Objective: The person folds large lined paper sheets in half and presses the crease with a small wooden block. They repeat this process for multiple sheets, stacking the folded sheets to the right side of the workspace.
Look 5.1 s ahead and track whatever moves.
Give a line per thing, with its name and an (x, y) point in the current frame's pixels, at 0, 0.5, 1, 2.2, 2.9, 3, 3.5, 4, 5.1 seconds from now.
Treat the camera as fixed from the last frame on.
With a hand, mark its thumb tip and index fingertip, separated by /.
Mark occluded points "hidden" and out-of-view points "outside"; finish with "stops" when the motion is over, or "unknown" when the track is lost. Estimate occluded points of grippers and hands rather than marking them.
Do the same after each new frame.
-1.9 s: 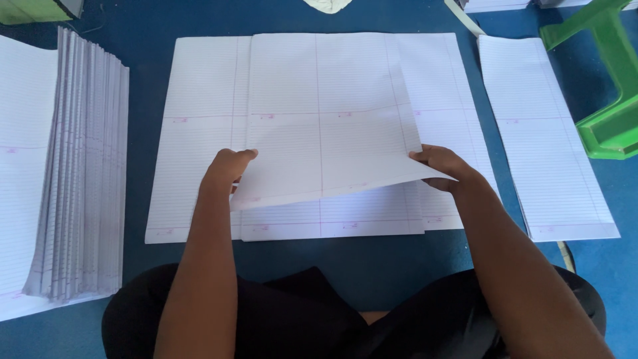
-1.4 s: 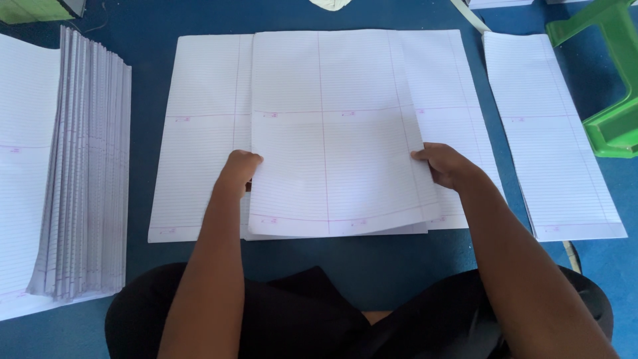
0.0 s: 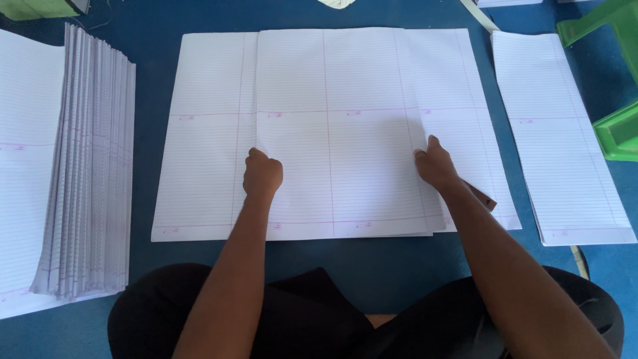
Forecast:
large lined paper sheet: (334, 128) (335, 128) (346, 125) (344, 129) (341, 131) (341, 131) (344, 127) (343, 130) (355, 127)
left hand: (270, 163)/(257, 156) (261, 153)/(254, 155) (270, 153)/(270, 157) (276, 122)/(268, 130) (274, 105)/(264, 97) (274, 106)/(264, 97) (270, 113)/(269, 122) (266, 144)/(266, 150) (282, 147)/(280, 156)
right hand: (419, 150)/(434, 139) (427, 150)/(428, 155) (440, 137)/(442, 142) (426, 113)/(436, 112) (415, 84)/(429, 89) (414, 83)/(430, 85) (425, 105)/(429, 110) (436, 136)/(435, 141) (444, 122)/(447, 131)

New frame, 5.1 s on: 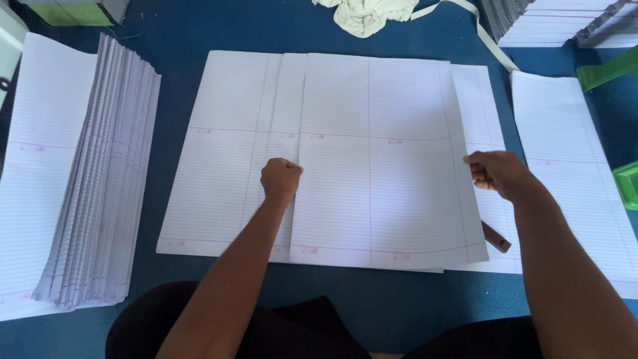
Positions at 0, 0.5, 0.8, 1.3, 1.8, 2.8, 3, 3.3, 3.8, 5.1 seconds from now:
large lined paper sheet: (374, 156) (382, 152) (387, 151) (373, 144) (361, 142) (359, 148) (354, 149) stops
left hand: (300, 169)/(297, 178) (314, 164)/(311, 171) (314, 166)/(311, 172) (319, 162)/(320, 163) (328, 152)/(328, 164) (326, 165)/(322, 167) (322, 165)/(318, 168) (320, 165)/(316, 170) (314, 165)/(314, 169) (311, 165)/(300, 155)
right hand: (465, 158)/(467, 168) (428, 142)/(431, 150) (397, 146)/(405, 156) (352, 153)/(361, 163) (328, 160)/(338, 174) (361, 145)/(357, 140) (380, 148)/(386, 134) (378, 154)/(392, 134) stops

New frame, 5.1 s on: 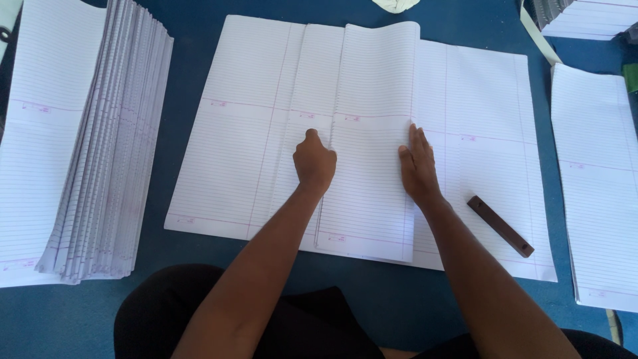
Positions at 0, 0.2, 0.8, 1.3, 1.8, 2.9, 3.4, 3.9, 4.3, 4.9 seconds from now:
small dark wooden block: (500, 226) (500, 226) (500, 226) (500, 226) hidden (500, 216) (463, 160) (408, 162) (411, 168) (418, 131)
left hand: (328, 153)/(317, 141) (327, 153)/(315, 139) (322, 152)/(317, 137) (335, 151)/(338, 152) (354, 173)/(344, 155) (350, 157)/(362, 139) (350, 158)/(363, 140) (351, 158)/(364, 142) (353, 157)/(361, 145) (355, 156)/(359, 147)
right hand: (403, 146)/(414, 125) (402, 147)/(413, 126) (394, 151)/(410, 127) (398, 151)/(415, 128) (435, 160)/(439, 147) (497, 229)/(501, 217) (465, 172)/(472, 160) (418, 173)/(402, 161) (422, 183)/(408, 171) (424, 144)/(416, 137)

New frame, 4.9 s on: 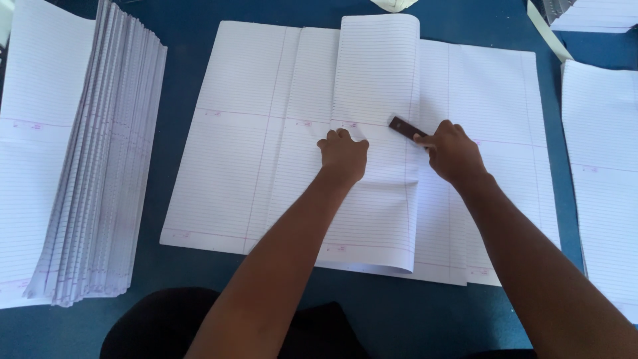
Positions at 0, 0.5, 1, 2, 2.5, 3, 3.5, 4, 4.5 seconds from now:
small dark wooden block: (418, 137) (416, 97) (413, 62) (413, 51) (418, 111) (426, 164) (428, 232) (432, 304) (431, 351)
left hand: (353, 161)/(357, 151) (356, 161)/(356, 149) (352, 162)/(353, 144) (350, 161)/(355, 141) (352, 161)/(357, 145) (354, 162)/(356, 142) (354, 159)/(355, 143) (352, 170)/(346, 146) (341, 194)/(337, 165)
right hand: (425, 148)/(416, 141) (425, 115)/(418, 108) (426, 88)/(414, 73) (427, 74)/(419, 60) (430, 128)/(416, 107) (431, 170)/(413, 148) (427, 222)/(403, 199) (422, 263)/(400, 243) (418, 283)/(393, 261)

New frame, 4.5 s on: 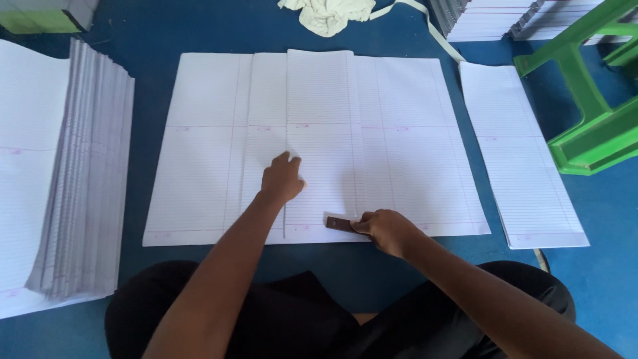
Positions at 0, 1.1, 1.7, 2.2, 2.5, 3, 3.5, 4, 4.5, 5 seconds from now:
large lined paper sheet: (324, 142) (322, 144) (321, 143) (325, 143) (328, 143) (338, 145) (402, 124) (477, 131) (523, 155) (527, 163)
small dark wooden block: (354, 227) (426, 184) (428, 191) (434, 195) stops
left hand: (302, 183)/(296, 160) (295, 191)/(281, 178) (294, 188)/(280, 179) (296, 187)/(282, 178) (301, 187)/(288, 179) (310, 189)/(296, 180) (311, 191)/(301, 185) stops
right hand: (371, 236)/(349, 223) (430, 195)/(431, 177) (415, 189)/(425, 174) (366, 183)/(379, 172) (364, 181)/(375, 176) (372, 172)/(376, 168) (437, 144)/(443, 139) (519, 157)/(529, 153) (557, 187)/(562, 188) (563, 196)/(572, 191)

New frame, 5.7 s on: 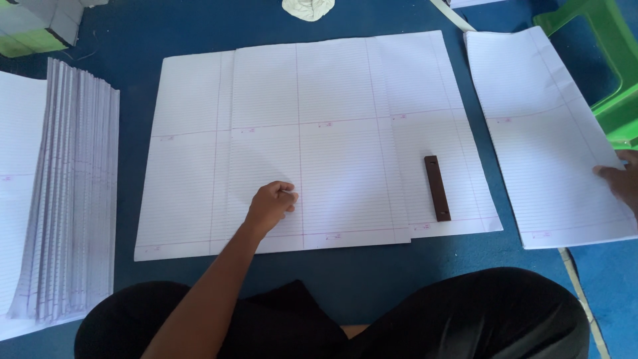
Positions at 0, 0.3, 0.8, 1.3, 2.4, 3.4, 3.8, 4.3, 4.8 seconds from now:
left hand: (296, 195)/(292, 190) (295, 194)/(292, 190) (295, 193)/(293, 190) (299, 201)/(294, 193) (327, 237)/(328, 223) (336, 263)/(337, 229) (331, 257)/(337, 224) (324, 246)/(331, 218) (263, 230)/(264, 198)
right hand: (594, 167)/(608, 161) (596, 152)/(615, 140) (595, 161)/(602, 161) (577, 136)/(598, 127) (398, 190)/(408, 190) (386, 178)/(394, 178) (388, 170)/(390, 172) (389, 179)/(395, 177) (392, 181)/(394, 172)

